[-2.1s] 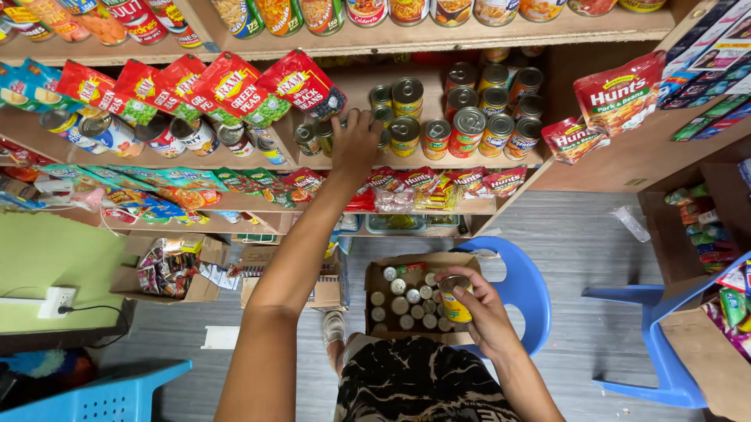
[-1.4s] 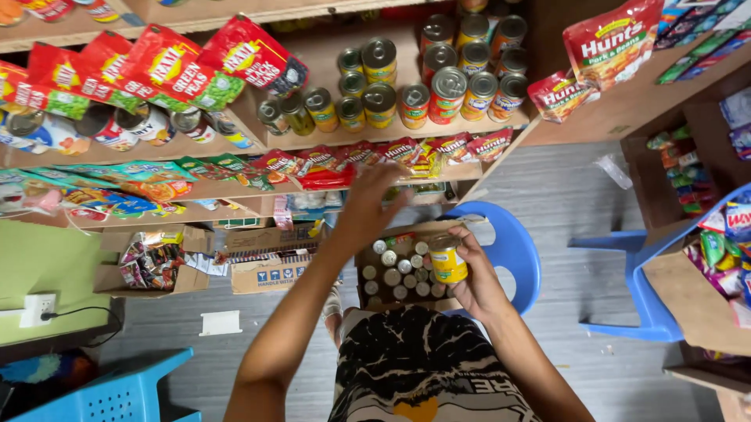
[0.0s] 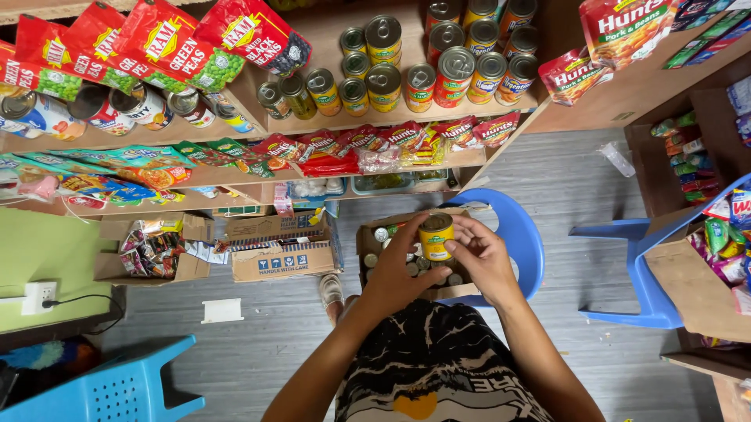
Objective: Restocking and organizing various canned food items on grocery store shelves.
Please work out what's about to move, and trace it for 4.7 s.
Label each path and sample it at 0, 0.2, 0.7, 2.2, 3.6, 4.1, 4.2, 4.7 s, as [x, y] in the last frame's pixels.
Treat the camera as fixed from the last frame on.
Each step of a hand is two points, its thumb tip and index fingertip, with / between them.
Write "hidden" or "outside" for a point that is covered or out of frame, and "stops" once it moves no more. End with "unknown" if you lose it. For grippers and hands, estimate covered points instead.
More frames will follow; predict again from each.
small yellow-label can: [437, 237] [432, 239] [430, 237] [358, 21] [348, 28] stops
left hand: [446, 273]/[423, 214] [432, 252]/[420, 212] [423, 250]/[423, 212] [356, 45]/[342, 2] [360, 112]/[343, 59] [364, 108]/[345, 45] [367, 109]/[352, 38] [395, 235]/[387, 204]
right hand: [446, 244]/[445, 219] [443, 250]/[446, 223] [431, 261]/[444, 230] [448, 254]/[454, 228] [433, 261]/[434, 241] [432, 258]/[430, 238] [434, 258]/[433, 237] [438, 251]/[440, 240]

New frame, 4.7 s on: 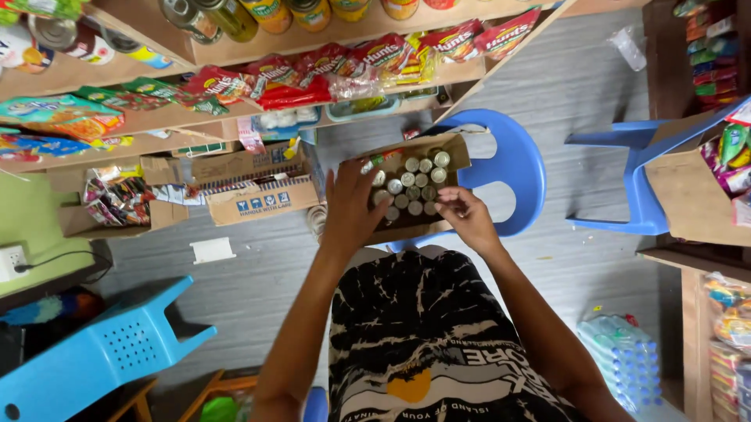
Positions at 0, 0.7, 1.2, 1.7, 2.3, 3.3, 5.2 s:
white Century tuna can: hidden hidden hidden [366, 191] [386, 214] [354, 217] hidden
left hand: [390, 200]/[378, 164] [356, 250]/[345, 231] [340, 264]/[333, 248] [338, 265]/[333, 247] [371, 226]/[375, 206] [334, 258]/[326, 199] unknown
right hand: [438, 207]/[440, 194] [369, 217]/[367, 196] [352, 207]/[354, 185] [371, 197]/[377, 183] [408, 212]/[404, 182] [368, 225]/[365, 186] [411, 265]/[421, 235]

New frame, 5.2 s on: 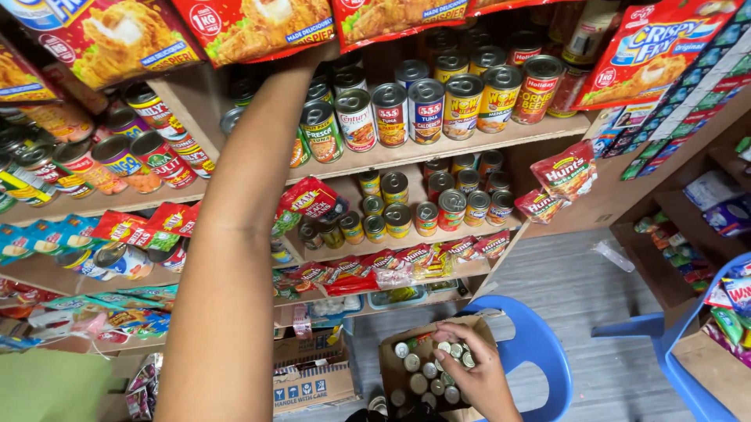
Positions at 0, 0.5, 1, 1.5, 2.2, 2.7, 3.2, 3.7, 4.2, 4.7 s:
short wide yellow can: hidden hidden hidden hidden hidden hidden hidden [408, 351] [426, 366] [424, 365]
short wide yellow can: hidden hidden hidden hidden hidden hidden hidden [417, 350] [443, 366] [436, 374]
short wide yellow can: hidden hidden hidden hidden hidden hidden hidden [425, 350] [458, 366] [446, 381]
right hand: [437, 354]/[440, 329] [437, 355]/[439, 334] [442, 345]/[443, 330] [444, 346]/[445, 330] [443, 365]/[439, 348] [445, 379]/[438, 361] [446, 392]/[442, 373] [447, 386]/[444, 373] [443, 378]/[444, 353] [423, 393]/[423, 354]

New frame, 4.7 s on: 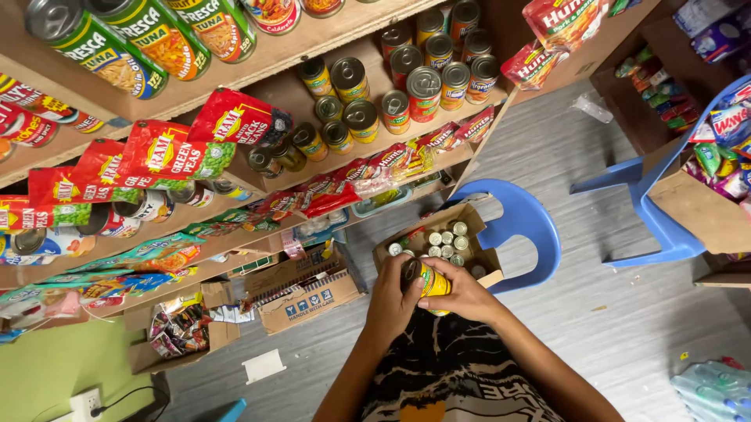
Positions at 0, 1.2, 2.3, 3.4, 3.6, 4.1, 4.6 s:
short wide yellow can: [417, 277] [364, 202] [352, 113] [351, 135] [348, 127] [350, 106] [355, 108]
short wide yellow can: [444, 287] [453, 281] [460, 288] stops
left hand: [422, 277]/[409, 254] [349, 199]/[370, 189] [357, 131]/[352, 94] [348, 139]/[348, 119] [351, 138]/[345, 109] [372, 113]/[347, 86] [376, 119]/[343, 86]
right hand: [421, 304]/[414, 265] [429, 296]/[429, 256] [436, 299]/[437, 258] [430, 302]/[431, 260] [430, 302]/[431, 260] [434, 302]/[434, 260] [436, 304]/[436, 263]

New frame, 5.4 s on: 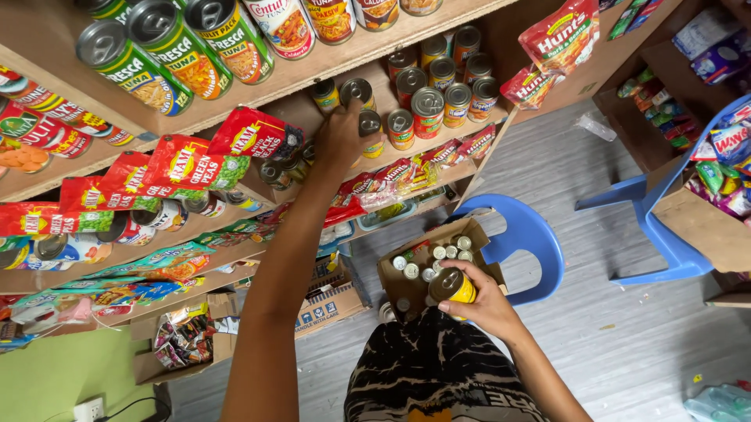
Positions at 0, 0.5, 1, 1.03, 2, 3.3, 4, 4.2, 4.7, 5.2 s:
short wide yellow can: [448, 285] [440, 279] [421, 271] [420, 271] [403, 261] [354, 135] [370, 126] [369, 127] [356, 124] [356, 124]
short wide yellow can: [464, 294] [453, 295] [439, 275] [438, 275] [433, 280] [439, 274] [423, 273] [416, 270] [353, 232] [313, 260]
left hand: [383, 140]/[359, 105] [449, 308]/[457, 247] [430, 285]/[421, 251] [428, 285]/[421, 251] [398, 263]/[403, 241] [365, 156]/[352, 111] [376, 138]/[369, 102] [376, 145]/[369, 106] [366, 253]/[343, 218] [339, 276]/[319, 250]
right hand: [440, 307]/[441, 266] [450, 287]/[448, 255] [435, 287]/[435, 260] [434, 287]/[434, 261] [436, 287]/[427, 259] [425, 288]/[431, 245] [422, 282]/[421, 246] [419, 277]/[416, 245] [386, 236]/[379, 209] [360, 267]/[346, 230]

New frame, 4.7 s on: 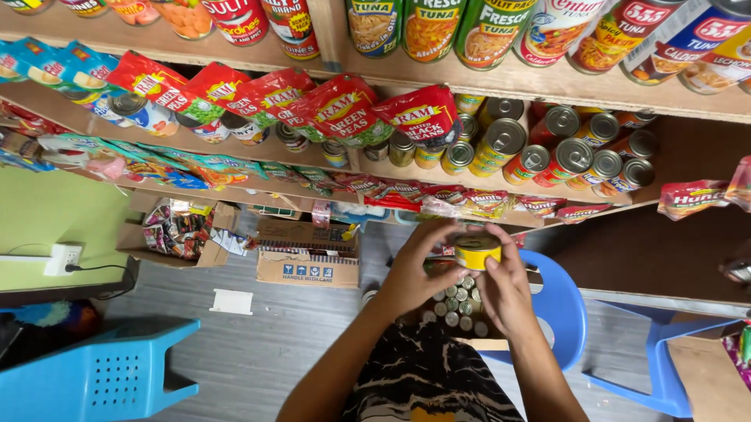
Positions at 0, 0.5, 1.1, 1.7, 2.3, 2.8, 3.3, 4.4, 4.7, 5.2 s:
short wide yellow can: [478, 250] [412, 254] [413, 259] [518, 152] [510, 104] [502, 100] [494, 88] [480, 88] stops
left hand: [464, 269]/[458, 223] [419, 275]/[413, 241] [421, 277]/[409, 233] [435, 260]/[427, 227] [403, 270]/[398, 249] [398, 270]/[392, 249] [386, 261]/[378, 241] [341, 224]/[326, 203] [260, 104]/[223, 65] [234, 2]/outside
right hand: [488, 261]/[488, 229] [443, 276]/[447, 234] [433, 284]/[443, 261] [506, 181]/[528, 136] [515, 114]/[520, 92] [513, 114]/[517, 84] [506, 96]/[515, 84] [461, 163]/[469, 139] [404, 168]/[404, 150] [350, 162]/[344, 138]

